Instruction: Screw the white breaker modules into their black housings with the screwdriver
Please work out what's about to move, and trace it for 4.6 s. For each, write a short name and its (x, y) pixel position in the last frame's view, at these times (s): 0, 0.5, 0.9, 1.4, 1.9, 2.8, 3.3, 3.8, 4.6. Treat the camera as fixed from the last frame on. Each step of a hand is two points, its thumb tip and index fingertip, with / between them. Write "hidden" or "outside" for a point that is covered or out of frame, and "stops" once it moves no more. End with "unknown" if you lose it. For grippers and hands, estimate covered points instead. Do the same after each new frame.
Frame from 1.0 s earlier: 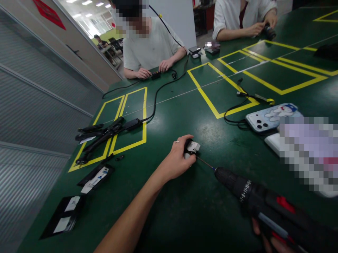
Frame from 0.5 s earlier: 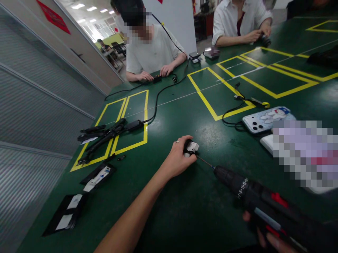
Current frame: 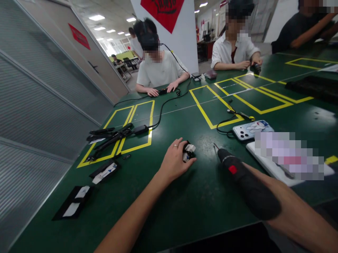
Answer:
black breaker housing: (187, 151) (188, 150) (189, 150) (183, 155) (183, 154) (183, 154) (183, 154) (184, 154) (161, 158)
white breaker module: (190, 150) (191, 149) (192, 150) (185, 157) (185, 156) (184, 156) (184, 155) (186, 156) (185, 152)

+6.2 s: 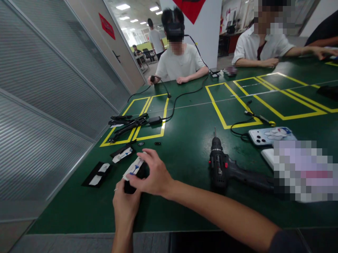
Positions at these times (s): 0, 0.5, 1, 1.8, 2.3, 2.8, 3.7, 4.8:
white breaker module: (134, 169) (131, 179) (132, 179) (130, 176) (128, 177) (128, 176) stops
small black retaining clip: (158, 143) (158, 143) (158, 143) (158, 144) (138, 172) hidden hidden hidden
left hand: (140, 183)/(132, 176) (138, 188)/(126, 177) (136, 186)/(128, 176) (120, 181)/(121, 175) (113, 171)/(117, 169) (126, 174)/(123, 173) (125, 174)/(123, 175) (131, 176)/(128, 173)
right hand: (129, 178)/(138, 154) (124, 186)/(134, 172) (129, 187)/(133, 166) (160, 145)/(160, 146) (134, 172)/(135, 169) (130, 178)/(132, 176) (132, 176)/(133, 176) (131, 176)/(135, 173)

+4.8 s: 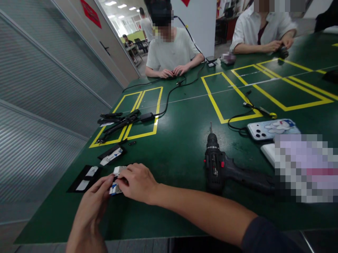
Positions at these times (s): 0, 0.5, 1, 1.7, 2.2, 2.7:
black and red cordless screwdriver: (220, 168) (220, 168) (220, 168) (220, 168) (220, 168) (316, 180)
black breaker housing: (120, 182) (124, 182) (120, 189) (132, 192) (160, 157) (193, 141)
white breaker module: (117, 181) (119, 182) (116, 190) (126, 194) (156, 155) (192, 140)
small black retaining clip: hidden hidden hidden hidden (157, 153) (192, 138)
right hand: (117, 181)/(122, 178) (120, 180)/(129, 163) (118, 183)/(114, 171) (126, 197)/(131, 173) (233, 178)/(225, 151) (288, 186)/(263, 188)

